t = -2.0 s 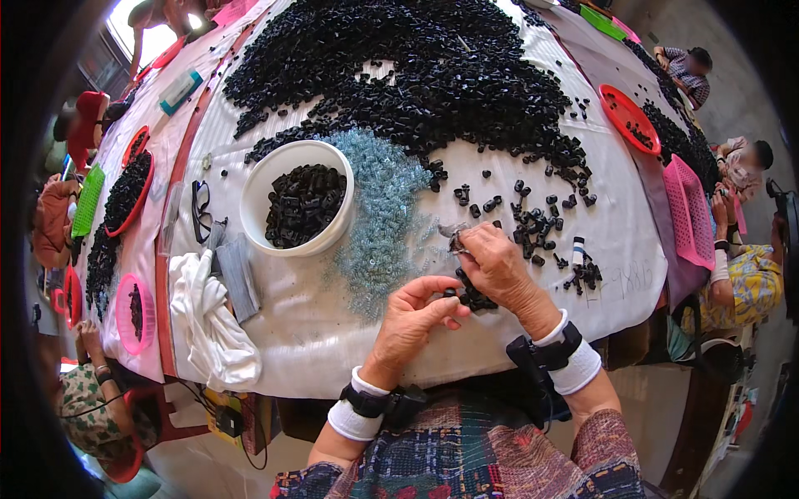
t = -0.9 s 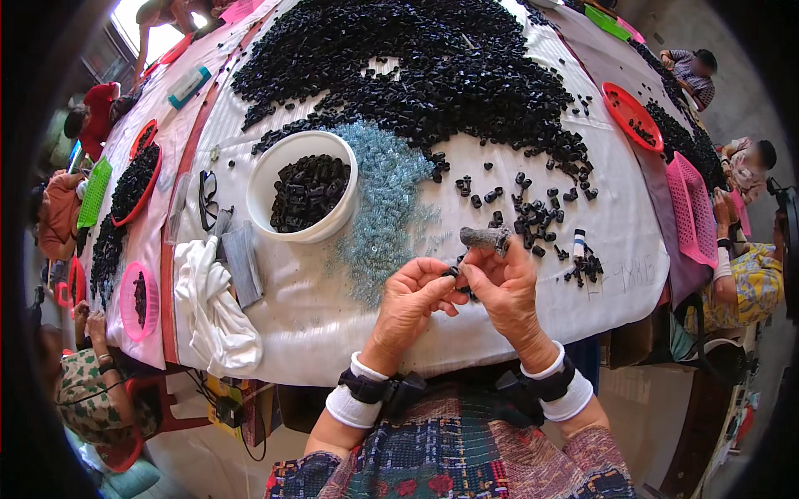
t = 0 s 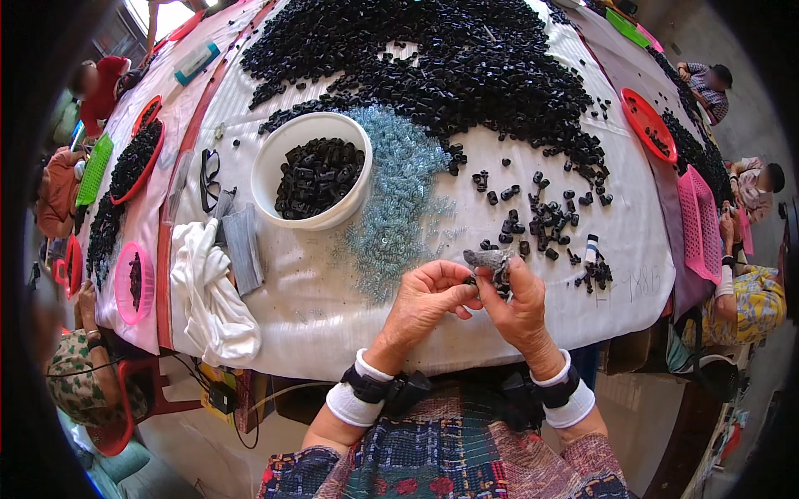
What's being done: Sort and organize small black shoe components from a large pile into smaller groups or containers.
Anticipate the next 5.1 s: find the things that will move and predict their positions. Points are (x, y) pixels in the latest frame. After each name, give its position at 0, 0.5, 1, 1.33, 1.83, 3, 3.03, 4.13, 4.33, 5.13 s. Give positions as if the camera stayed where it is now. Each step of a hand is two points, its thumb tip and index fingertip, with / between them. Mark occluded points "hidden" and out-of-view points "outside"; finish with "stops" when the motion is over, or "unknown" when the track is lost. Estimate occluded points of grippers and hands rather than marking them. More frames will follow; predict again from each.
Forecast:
grey cloth-wrapped hand tool: (487, 259) (495, 260) (513, 259) (514, 232) (476, 229) (497, 257) (497, 257) (489, 267) stops
right hand: (483, 281)/(488, 268) (486, 285)/(489, 264) (498, 284)/(504, 260) (517, 252)/(515, 238) (489, 247)/(483, 236) (487, 275)/(493, 264) (487, 275)/(493, 264) (488, 287)/(496, 275) stops

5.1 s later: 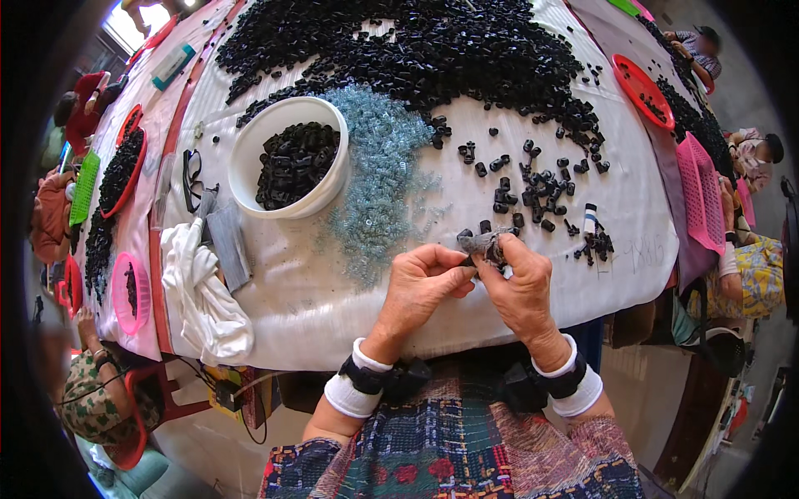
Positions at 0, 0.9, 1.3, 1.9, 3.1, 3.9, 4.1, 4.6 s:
grey cloth-wrapped hand tool: (481, 245) (471, 239) (468, 245) (474, 247) (460, 243) (518, 188) (504, 201) (458, 213)
left hand: (468, 269)/(466, 260) (456, 253)/(461, 253) (455, 260)/(459, 258) (459, 260)/(463, 262) (372, 180)/(390, 176) (427, 249)/(439, 246) (433, 254)/(444, 250) (442, 255)/(446, 251)
right hand: (484, 262)/(491, 253) (460, 279)/(480, 257) (459, 275)/(478, 264) (465, 273)/(482, 270) (468, 265)/(467, 246) (517, 210)/(522, 206) (507, 226)/(507, 218) (469, 243)/(467, 223)

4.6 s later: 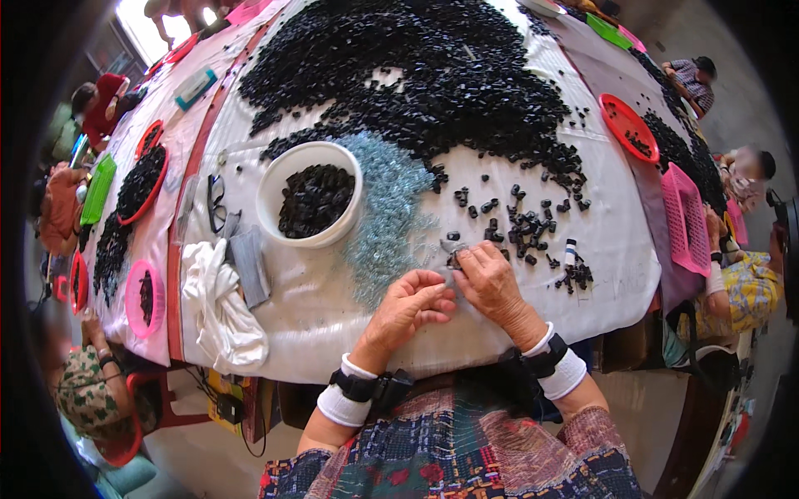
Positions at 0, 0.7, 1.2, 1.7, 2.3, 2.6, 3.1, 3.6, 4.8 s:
grey cloth-wrapped hand tool: (453, 248) (447, 266) (467, 272) (448, 281) (499, 271) (515, 251) (478, 224) (435, 233) (465, 275)
small black plastic cap: (454, 262) (447, 282) (461, 289) (444, 295) (460, 301) (455, 304) (456, 305) (456, 307) (457, 290)
left hand: (439, 284)/(442, 281) (438, 272)/(444, 271) (441, 287)/(446, 292) (432, 279)/(441, 281) (448, 297)/(454, 293) (447, 306)/(452, 299) (450, 311)/(454, 304) (450, 313)/(456, 305) (454, 297)/(452, 287)
right hand: (462, 275)/(461, 257) (458, 290)/(460, 272) (466, 300)/(471, 285) (452, 309)/(457, 287) (499, 297)/(507, 288) (508, 268)/(517, 266) (484, 242)/(485, 235) (451, 251)/(442, 240) (472, 295)/(469, 284)

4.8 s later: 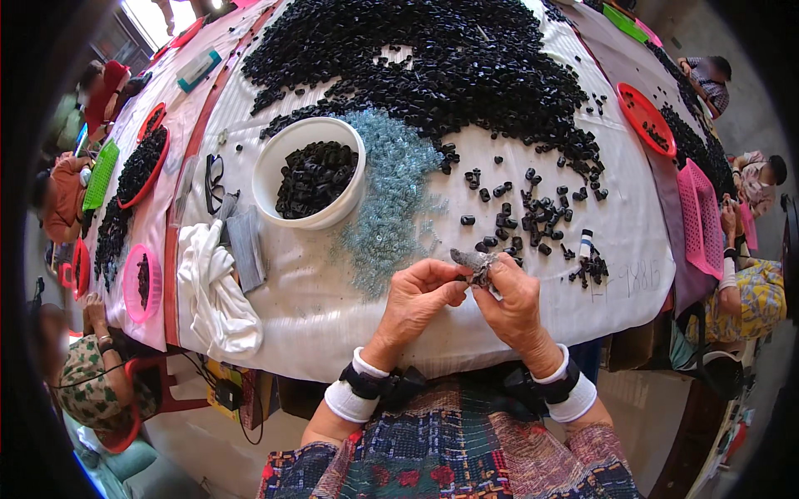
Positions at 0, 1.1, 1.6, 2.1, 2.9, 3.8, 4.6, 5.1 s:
grey cloth-wrapped hand tool: (474, 262) (517, 223) (523, 175) (479, 164) (489, 191) (531, 178) (503, 182) (475, 255)
right hand: (481, 285)/(479, 273) (525, 242)/(525, 232) (526, 187)/(529, 187) (485, 175)/(487, 170) (498, 212)/(491, 192) (537, 189)/(541, 186) (511, 195)/(508, 185) (480, 273)/(485, 266)

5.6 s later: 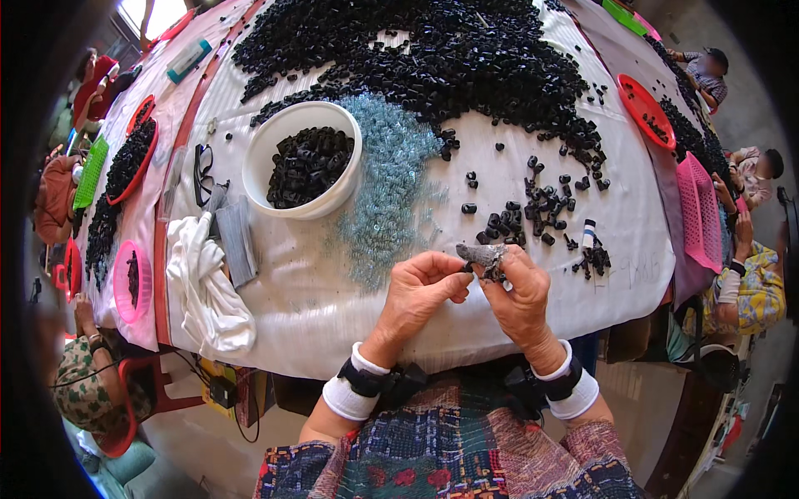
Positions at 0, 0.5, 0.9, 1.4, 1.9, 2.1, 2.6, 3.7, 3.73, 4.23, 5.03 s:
grey cloth-wrapped hand tool: (481, 256) (479, 258) (477, 252) (464, 263) (471, 266) (468, 267) (474, 271) (514, 247) (512, 246) (493, 239) (452, 252)
small black plastic cap: (468, 268) (470, 271) (461, 270) (462, 282) (468, 283) (467, 284) (473, 286) (319, 173) (313, 168) hidden hidden
small black plastic cap: hidden hidden hidden hidden hidden hidden hidden hidden hidden (489, 257) (435, 256)
left hand: (465, 275)/(465, 267) (466, 279)/(465, 272) (458, 275)/(461, 274) (459, 283)/(461, 280) (461, 280)/(463, 281) (460, 284)/(463, 285) (465, 282)/(464, 286) (309, 181)/(335, 182) (295, 176)/(322, 176) (385, 212)/(398, 209) (431, 261)/(436, 245)
right hand: (484, 273)/(485, 259) (487, 279)/(487, 269) (470, 286)/(475, 262) (462, 293)/(470, 275) (465, 291)/(477, 283) (463, 292)/(476, 283) (466, 293)/(481, 286) (516, 264)/(520, 254) (512, 267)/(516, 256) (491, 268)/(496, 254) (464, 270)/(456, 253)

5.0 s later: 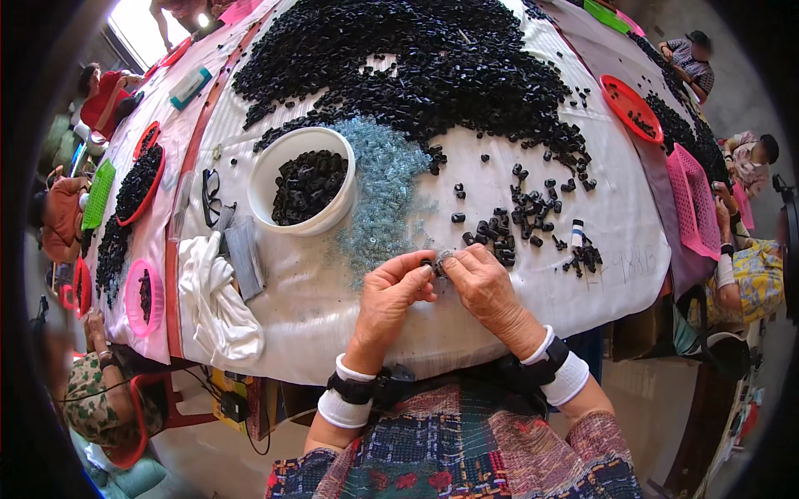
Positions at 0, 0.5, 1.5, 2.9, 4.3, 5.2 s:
grey cloth-wrapped hand tool: (444, 259) (468, 237) (523, 227) (534, 196) (535, 282) (505, 229)
small black plastic cap: (428, 264) (455, 269) (451, 266) (451, 272) (445, 267) hidden
left hand: (425, 269)/(429, 254) (455, 278)/(455, 268) (452, 275)/(452, 266) (450, 279)/(450, 271) (446, 274)/(445, 265) unknown
right hand: (457, 276)/(448, 261) (462, 262)/(463, 245) (516, 246)/(519, 236) (532, 214)/(528, 208) (543, 279)/(543, 291) (519, 252)/(510, 228)

